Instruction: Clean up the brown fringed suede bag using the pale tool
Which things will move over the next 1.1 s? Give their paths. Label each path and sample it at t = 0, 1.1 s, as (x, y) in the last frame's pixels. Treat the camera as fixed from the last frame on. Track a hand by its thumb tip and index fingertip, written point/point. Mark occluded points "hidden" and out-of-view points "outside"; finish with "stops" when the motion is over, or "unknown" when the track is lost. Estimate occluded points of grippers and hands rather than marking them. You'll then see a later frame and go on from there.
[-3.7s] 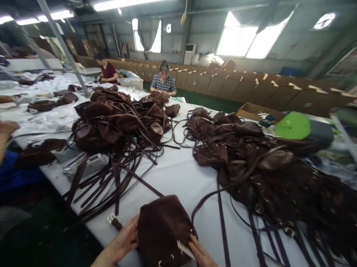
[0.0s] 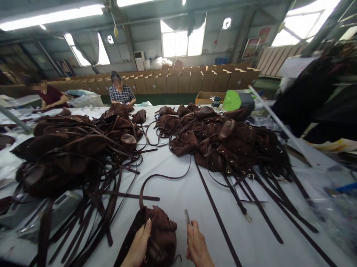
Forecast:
right hand: (188, 222)/(182, 220) (185, 232)/(178, 215)

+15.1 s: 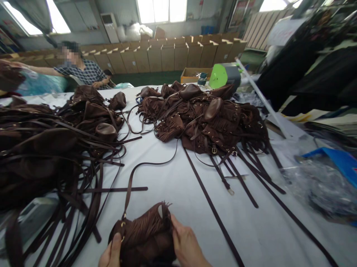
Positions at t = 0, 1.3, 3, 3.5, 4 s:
brown fringed suede bag: (145, 239) (161, 232) (160, 227) (159, 223) (158, 226)
pale flat comb-like tool: (163, 212) (246, 193) (174, 199) (157, 202) (205, 196)
right hand: (170, 227)/(165, 214) (229, 212)/(229, 187) (174, 203)/(172, 205) (173, 220)/(163, 201) (206, 205)/(203, 194)

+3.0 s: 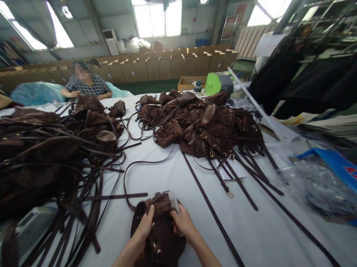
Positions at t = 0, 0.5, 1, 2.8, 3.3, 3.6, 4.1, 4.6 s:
pale flat comb-like tool: (174, 202) (157, 206) (204, 199) (200, 200) (190, 201) (178, 204) (182, 204) (188, 209)
left hand: (155, 204)/(160, 207) (148, 209)/(152, 210) (143, 222)/(142, 216) unknown
right hand: (174, 206)/(172, 209) (173, 224)/(162, 205) (206, 208)/(202, 197) (193, 209)/(192, 198) (192, 215)/(191, 202) (190, 218)/(182, 203) (188, 221)/(180, 205) (192, 212)/(189, 208)

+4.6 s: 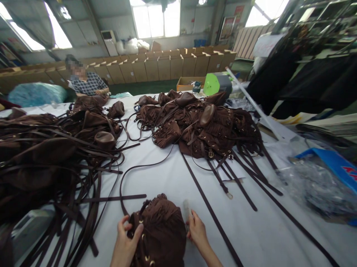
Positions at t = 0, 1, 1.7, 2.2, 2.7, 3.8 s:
brown fringed suede bag: (159, 231) (150, 237) (152, 235) (153, 234) (152, 233) hidden
pale flat comb-like tool: (187, 211) (189, 206) (179, 194) (195, 192) (204, 193) (184, 201)
right hand: (191, 214)/(188, 210) (189, 212)/(188, 205) (190, 217)/(183, 197) (202, 215)/(195, 196) (214, 213)/(206, 195) (199, 213)/(188, 200)

